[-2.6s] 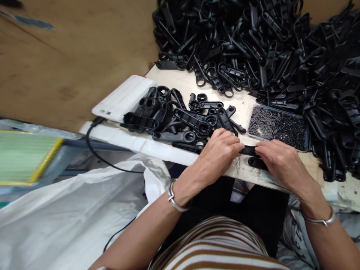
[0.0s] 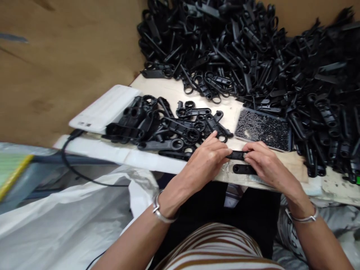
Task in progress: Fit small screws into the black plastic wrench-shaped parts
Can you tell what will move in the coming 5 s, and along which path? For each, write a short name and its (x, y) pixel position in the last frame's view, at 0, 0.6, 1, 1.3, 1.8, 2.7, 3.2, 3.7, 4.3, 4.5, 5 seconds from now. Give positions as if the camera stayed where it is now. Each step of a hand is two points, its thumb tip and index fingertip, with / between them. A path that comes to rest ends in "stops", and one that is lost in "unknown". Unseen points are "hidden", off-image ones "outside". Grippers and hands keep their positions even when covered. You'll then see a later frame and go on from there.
small screw: hidden hidden hidden hidden hidden (282, 161) (279, 167) (276, 169) (273, 167) (272, 165) (273, 163)
left hand: (228, 155)/(233, 157) (246, 133)/(244, 142) (255, 126)/(254, 133) (251, 128)/(253, 134) (253, 120)/(259, 124) (275, 163)/(275, 154) (280, 171)/(279, 162) (282, 174)/(276, 161) (274, 170)/(276, 166) (269, 167)/(277, 168) (270, 164)/(277, 163)
right hand: (248, 158)/(244, 165) (282, 144)/(280, 144) (281, 144)/(278, 142) (282, 142)/(281, 148) (281, 139)/(280, 142) (282, 165)/(282, 160) (278, 172)/(281, 168) (277, 171)/(275, 169) (277, 171)/(272, 168) (275, 171)/(269, 168) (277, 168)/(271, 166)

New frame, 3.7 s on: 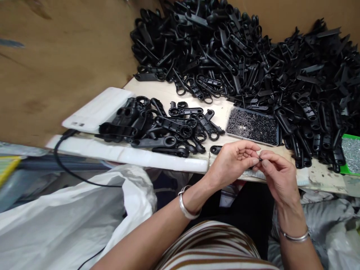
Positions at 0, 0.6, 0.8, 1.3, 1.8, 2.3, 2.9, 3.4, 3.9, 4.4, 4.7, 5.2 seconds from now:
black plastic wrench-shaped part: (242, 163) (242, 163) (242, 163) (242, 163) (245, 164) (253, 168) (253, 168) (253, 169) (253, 170) (251, 167) (256, 169) (258, 166)
small screw: (260, 159) (259, 159) (258, 157) (259, 155) (260, 162) (261, 168) hidden hidden hidden hidden hidden hidden
left hand: (265, 163)/(260, 152) (259, 161)/(261, 157) (255, 159)/(262, 159) (256, 156)/(263, 154) (241, 168)/(243, 164) (248, 170)/(251, 170) (247, 172)/(250, 170) (245, 172)/(251, 169) (245, 171)/(251, 171) (246, 170)/(251, 164) (251, 173)/(255, 170) (253, 175)/(259, 173)
right hand: (262, 161)/(260, 160) (262, 162)/(258, 160) (261, 162)/(255, 160) (262, 159)/(256, 158) (263, 167)/(261, 169) (265, 172)/(262, 172) (259, 172)/(256, 175) (259, 169)/(259, 177) (261, 172)/(259, 179) (266, 169)/(269, 162) (260, 170)/(264, 159) (260, 167)/(260, 156)

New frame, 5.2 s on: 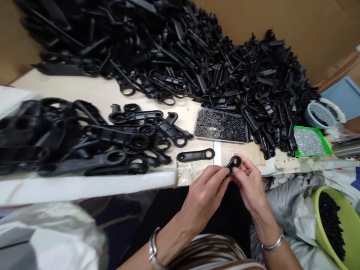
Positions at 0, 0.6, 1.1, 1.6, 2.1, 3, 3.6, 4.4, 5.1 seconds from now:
black plastic wrench-shaped part: (196, 155) (202, 153) (208, 159) (215, 161) (213, 161) (208, 163) stops
small screw: hidden hidden hidden hidden hidden (227, 147) (223, 155) (220, 139) hidden
left hand: (227, 176)/(232, 172) (198, 156)/(205, 150) (203, 162)/(210, 160) (212, 166)/(215, 162) (213, 165)/(217, 159) (222, 150)/(226, 155) (219, 156)/(220, 164) (218, 139)/(211, 153) (209, 137)/(213, 139)
right hand: (233, 166)/(233, 155) (303, 109)/(301, 95) (268, 117)/(265, 112) (224, 133)/(224, 136) (227, 131)/(227, 135) (228, 147)/(226, 153) (223, 157)/(223, 158) (225, 141)/(223, 143) (221, 126)/(216, 125)

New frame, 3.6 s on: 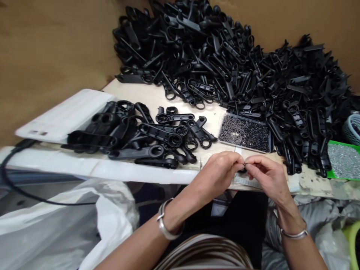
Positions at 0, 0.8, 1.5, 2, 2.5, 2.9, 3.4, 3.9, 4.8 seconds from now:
small screw: (245, 164) (244, 148) hidden hidden hidden hidden hidden hidden hidden
small screw: hidden hidden hidden hidden hidden (251, 157) (245, 162) stops
left hand: (240, 164)/(241, 172) (242, 147)/(235, 161) (233, 144)/(236, 146) (236, 152)/(237, 148) (242, 159)/(242, 155) (246, 162)/(244, 158) (248, 166)/(247, 160) (244, 167)/(245, 163) (244, 169)/(247, 166)
right hand: (245, 166)/(245, 167) (248, 149)/(247, 151) (244, 133)/(240, 132) (262, 145)/(261, 145) (263, 141)/(261, 140) (251, 161)/(251, 157) (248, 163)/(248, 157) (248, 168)/(247, 164) (249, 168)/(247, 166)

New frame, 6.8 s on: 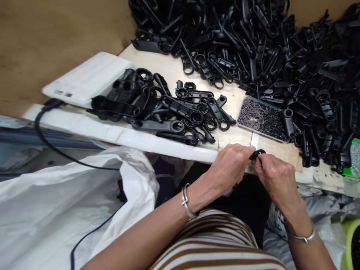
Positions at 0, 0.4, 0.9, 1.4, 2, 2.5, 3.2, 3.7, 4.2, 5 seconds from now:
black plastic wrench-shaped part: (253, 156) (253, 156) (255, 155) (252, 155) (254, 152) (253, 154) (242, 156) stops
small screw: hidden hidden hidden hidden hidden hidden hidden (219, 131) (226, 136) (238, 145)
left hand: (247, 161)/(251, 157) (248, 160)/(252, 157) (246, 159)/(251, 159) (247, 160)/(254, 150) (249, 158)/(256, 152) (250, 160)/(255, 156) (252, 148)/(257, 151) (211, 134)/(213, 132) (220, 138)/(218, 136) (239, 148)/(235, 146)
right hand: (262, 159)/(260, 167) (263, 157)/(264, 168) (264, 160)/(260, 166) (263, 158)/(260, 159) (263, 157)/(258, 152) (261, 153)/(260, 156) (254, 146)/(255, 152) (224, 135)/(222, 138) (232, 137)/(228, 140) (243, 148)/(237, 150)

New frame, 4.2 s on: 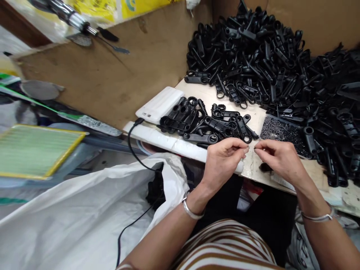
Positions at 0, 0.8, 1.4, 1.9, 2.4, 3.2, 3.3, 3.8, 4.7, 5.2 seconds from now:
black plastic wrench-shaped part: (265, 167) (265, 167) (265, 167) (265, 167) (273, 166) (276, 167) stops
small screw: (252, 149) (264, 157) (267, 158) (268, 160) (275, 163) (285, 167) (283, 166) hidden hidden hidden
left hand: (249, 150)/(247, 148) (265, 159)/(261, 157) (264, 161)/(266, 160) (263, 162)/(268, 163) (277, 172)/(280, 162) (268, 171)/(278, 166) (268, 171)/(278, 167) (268, 171)/(277, 166) (269, 171)/(275, 169) (269, 171)/(276, 170)
right hand: (256, 150)/(253, 152) (268, 159)/(263, 161) (268, 160)/(266, 161) (270, 163)/(265, 165) (288, 166)/(288, 167) (291, 171)/(286, 173) (288, 170)/(283, 172) (283, 170)/(284, 177) (284, 166)/(282, 176) (283, 167)/(284, 178)

